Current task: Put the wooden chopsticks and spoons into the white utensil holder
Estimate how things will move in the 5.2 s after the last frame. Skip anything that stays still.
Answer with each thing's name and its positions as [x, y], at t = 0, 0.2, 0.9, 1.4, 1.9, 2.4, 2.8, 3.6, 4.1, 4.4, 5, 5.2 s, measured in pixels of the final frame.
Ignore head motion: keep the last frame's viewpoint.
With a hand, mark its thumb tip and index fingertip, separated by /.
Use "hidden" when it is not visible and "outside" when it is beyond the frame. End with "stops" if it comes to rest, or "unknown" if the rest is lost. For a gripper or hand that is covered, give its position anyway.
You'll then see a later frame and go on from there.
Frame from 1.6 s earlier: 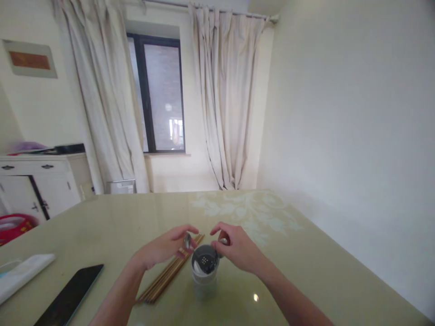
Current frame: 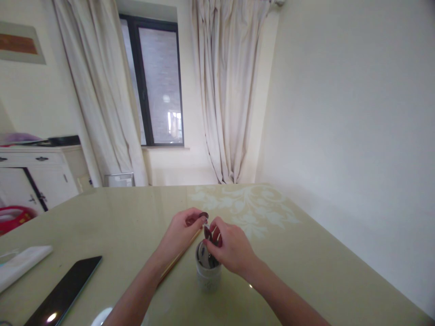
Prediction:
long metal spoon: [206, 227] [192, 214] [175, 233] [179, 233] stops
long metal spoon: [209, 246] [210, 246] [206, 246] [207, 245] [208, 245] [216, 220] [187, 209] [180, 238] [183, 233] [185, 237] [182, 242] [182, 242]
white ceramic soup spoon: [203, 255] [203, 255] [203, 255] [203, 255] [203, 255] [203, 255] [203, 255] [206, 252] [209, 251] [213, 252] [221, 220] [213, 216]
left hand: [209, 218]/[207, 222] [188, 198]/[187, 202] [187, 225]/[180, 232] [185, 234]/[179, 235] [183, 255]/[185, 241] [194, 213]/[196, 215] [189, 211]/[191, 216] [179, 233]/[180, 239] [192, 254]/[190, 231] [190, 256]/[190, 242] [192, 220]/[194, 217] [211, 224]/[216, 213]
right hand: [206, 243]/[210, 235] [207, 243]/[210, 232] [206, 237]/[208, 220] [201, 244]/[204, 231] [208, 241]/[210, 241] [227, 207]/[228, 211] [209, 231]/[210, 224] [211, 246]/[209, 243] [214, 245]/[208, 245] [215, 244]/[211, 245] [226, 212]/[226, 214] [218, 212]/[222, 214]

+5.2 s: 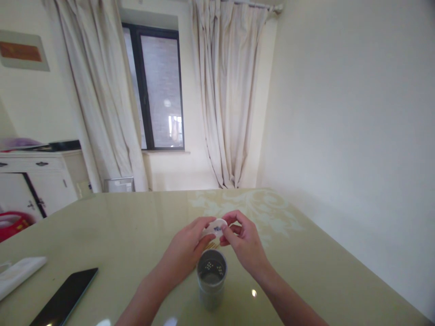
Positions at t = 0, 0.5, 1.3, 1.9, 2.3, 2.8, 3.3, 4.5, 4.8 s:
white utensil holder: [211, 279] [211, 279] [211, 279] [211, 279] [210, 278] [203, 258] [204, 262] [203, 260] [207, 267]
white ceramic soup spoon: [214, 228] [183, 237] [185, 241] [187, 242] [188, 246] stops
left hand: [212, 233]/[216, 222] [183, 240]/[185, 236] [184, 244]/[187, 241] [184, 245]/[187, 245] [195, 236]/[197, 228] [205, 278]/[214, 233] [192, 285]/[201, 230] [198, 279]/[210, 237] [197, 285]/[213, 252]
right hand: [219, 221]/[223, 222] [201, 293]/[201, 245] [202, 302]/[199, 253] [202, 303]/[199, 253] [214, 302]/[204, 251] [205, 275]/[203, 239] [219, 275]/[214, 236] [206, 286]/[201, 257] [208, 296]/[201, 256]

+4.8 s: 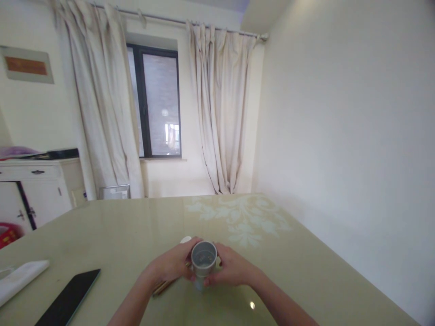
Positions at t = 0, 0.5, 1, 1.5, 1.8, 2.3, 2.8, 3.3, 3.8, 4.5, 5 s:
white utensil holder: [203, 264] [212, 291] [216, 309] [221, 324] [221, 324] outside outside [220, 295] stops
dark wooden chopstick: hidden hidden hidden hidden hidden hidden [203, 288] [197, 265] [235, 232] [215, 262] [217, 274]
left hand: [194, 281]/[209, 251] [188, 259]/[187, 241] [189, 261]/[189, 241] [187, 288]/[191, 260] [188, 287]/[190, 259] [189, 287]/[193, 285] [204, 298]/[211, 290] [198, 260]/[197, 267] [209, 231]/[211, 244] [195, 277]/[196, 279] [197, 273]/[196, 273]
right hand: [204, 289]/[197, 255] [213, 320]/[205, 272] outside/[210, 279] outside/[215, 279] outside/[217, 276] outside/[219, 279] outside/[214, 289] [238, 266]/[225, 258] [239, 209]/[237, 215] [212, 256]/[216, 262] [223, 300]/[217, 284]

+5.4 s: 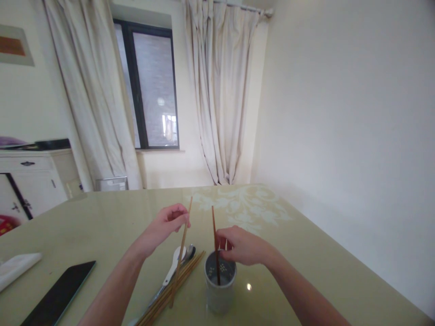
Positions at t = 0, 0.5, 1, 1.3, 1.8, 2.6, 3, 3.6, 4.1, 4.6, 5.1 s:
wooden chopstick: [181, 252] [217, 228] [242, 229] [228, 241] [223, 240] stops
wooden chopstick: hidden hidden hidden hidden hidden [183, 290] [212, 261] [233, 227] [225, 241] stops
wooden chopstick: hidden hidden hidden hidden hidden hidden hidden hidden [175, 288] [182, 259] [236, 221]
left hand: [192, 216]/[188, 221] [226, 228]/[221, 232] [217, 242]/[216, 248] [214, 247]/[216, 250] [207, 239]/[207, 250] [193, 270]/[187, 271] [209, 223]/[201, 233] [187, 264]/[188, 264] [187, 273]/[189, 272] [202, 226]/[197, 233] [195, 241]/[193, 248]
right hand: [224, 258]/[218, 254] [226, 218]/[222, 224] [252, 194]/[254, 206] [226, 226]/[229, 231] [224, 220]/[225, 229] [229, 211]/[229, 212] [205, 239]/[208, 227] [234, 202]/[237, 206] [223, 216]/[226, 231] [222, 212]/[221, 223] [251, 189]/[247, 196]

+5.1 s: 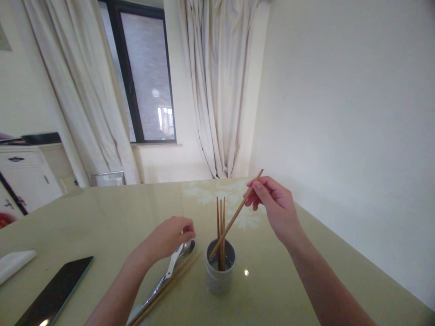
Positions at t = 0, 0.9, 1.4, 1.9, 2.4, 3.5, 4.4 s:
wooden chopstick: [236, 215] [228, 233] [229, 232] [230, 234] [229, 237] hidden hidden
wooden chopstick: hidden [173, 278] [177, 269] [175, 266] [204, 253] [231, 235] [230, 236]
wooden chopstick: hidden hidden [164, 288] [164, 288] hidden [166, 285] [218, 238]
left hand: [194, 235]/[192, 242] [190, 251]/[186, 255] [196, 233]/[189, 238] [198, 227]/[191, 234] [220, 220]/[215, 226] [184, 262]/[184, 263] [213, 214]/[212, 222]
right hand: [251, 182]/[247, 190] [230, 202]/[233, 217] [234, 202]/[236, 217] [234, 204]/[236, 218] [224, 207]/[226, 218] [233, 208]/[237, 223] [239, 197]/[237, 203]

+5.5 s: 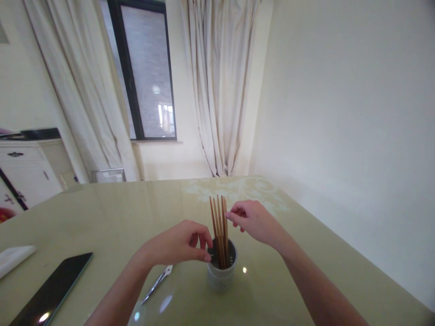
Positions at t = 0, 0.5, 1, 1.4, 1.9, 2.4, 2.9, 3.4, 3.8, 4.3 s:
long metal spoon: hidden hidden hidden hidden hidden [167, 268] [167, 268] [167, 268] [163, 269] [163, 255]
white ceramic soup spoon: [169, 269] [169, 269] [169, 269] [169, 269] [169, 269] [173, 253] [184, 234] [222, 226] [215, 255] [217, 259]
left hand: [212, 261]/[211, 253] [211, 229]/[205, 238] [217, 217]/[216, 224] [220, 223]/[216, 223] [216, 222]/[214, 222] [176, 242]/[176, 237] [189, 217]/[183, 220] [192, 206]/[189, 211] [181, 242]/[184, 237] [183, 224]/[179, 228]
right hand: [226, 214]/[231, 224] [218, 223]/[221, 226] [221, 226]/[216, 226] [215, 227]/[215, 228] [218, 230]/[218, 230] [222, 226]/[224, 229] [225, 213]/[226, 215] [220, 217]/[222, 222] [217, 248]/[216, 251] [218, 235]/[221, 242]

